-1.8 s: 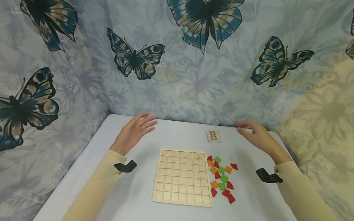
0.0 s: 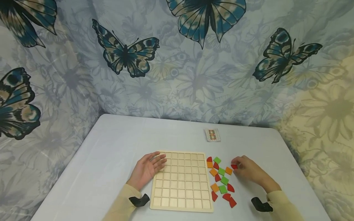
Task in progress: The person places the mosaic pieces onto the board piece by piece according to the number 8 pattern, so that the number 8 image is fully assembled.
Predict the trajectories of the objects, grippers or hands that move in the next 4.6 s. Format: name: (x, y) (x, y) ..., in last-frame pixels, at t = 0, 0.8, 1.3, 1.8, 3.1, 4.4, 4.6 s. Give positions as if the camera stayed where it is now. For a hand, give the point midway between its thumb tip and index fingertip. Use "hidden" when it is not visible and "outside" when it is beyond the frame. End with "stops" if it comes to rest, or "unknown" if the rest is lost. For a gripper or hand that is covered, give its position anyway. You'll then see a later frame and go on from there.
red quarter-circle tile: (235, 166) (234, 166) (234, 167) (231, 154) (213, 142) (196, 145) (194, 148)
left hand: (161, 153) (160, 153) (160, 153) (160, 153) (161, 162) (164, 170) (165, 170)
right hand: (239, 169) (240, 168) (240, 167) (237, 155) (220, 143) (202, 146) (201, 148)

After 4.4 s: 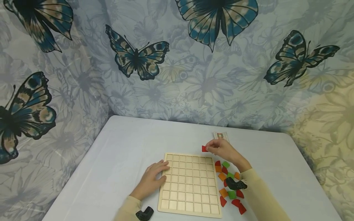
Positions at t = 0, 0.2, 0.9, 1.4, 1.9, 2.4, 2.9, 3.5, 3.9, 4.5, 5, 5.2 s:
red quarter-circle tile: (205, 149) (203, 151) (196, 157) (195, 159) stops
right hand: (211, 149) (209, 151) (203, 156) (202, 158) (202, 159) (202, 159) (203, 158) (212, 150) (221, 151) (232, 157) (241, 164) (243, 165)

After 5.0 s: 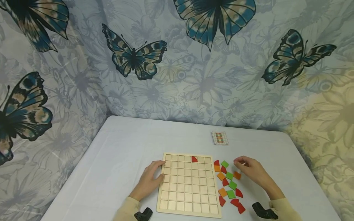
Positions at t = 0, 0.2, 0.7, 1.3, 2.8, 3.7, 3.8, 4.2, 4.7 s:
orange square tile: (237, 176) (237, 176) (237, 176) (238, 175) (229, 163) (209, 146) (207, 144) (201, 143) (194, 146)
left hand: (169, 169) (168, 168) (168, 168) (172, 173) (173, 178) stops
right hand: (239, 164) (242, 165) (244, 170) (243, 175) (233, 164) (215, 145) (213, 144) (208, 143) (200, 146)

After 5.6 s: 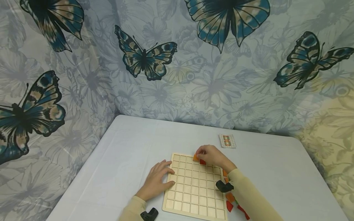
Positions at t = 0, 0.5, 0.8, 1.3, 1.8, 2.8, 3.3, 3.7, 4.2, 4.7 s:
right hand: (202, 157) (201, 159) (201, 159) (201, 159) (203, 151) (228, 147) (232, 152) (232, 156) (231, 162) (230, 167)

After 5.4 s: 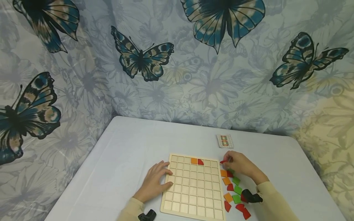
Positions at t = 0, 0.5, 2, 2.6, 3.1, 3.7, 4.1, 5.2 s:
red quarter-circle tile: (223, 161) (211, 152) (189, 156) (187, 160) stops
right hand: (229, 164) (217, 151) (196, 155) (193, 157) (193, 159) (193, 159) (196, 155) (220, 158)

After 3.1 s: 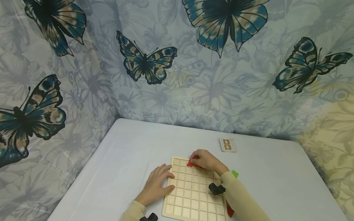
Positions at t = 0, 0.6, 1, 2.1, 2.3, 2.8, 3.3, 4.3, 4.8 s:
green square tile: (235, 174) (235, 174) (235, 174) (235, 174) (235, 174) (235, 174) (235, 174) (236, 173) (232, 165)
right hand: (195, 162) (195, 162) (198, 158) (222, 161) (225, 164) (231, 169) (236, 171) (241, 175) (239, 167)

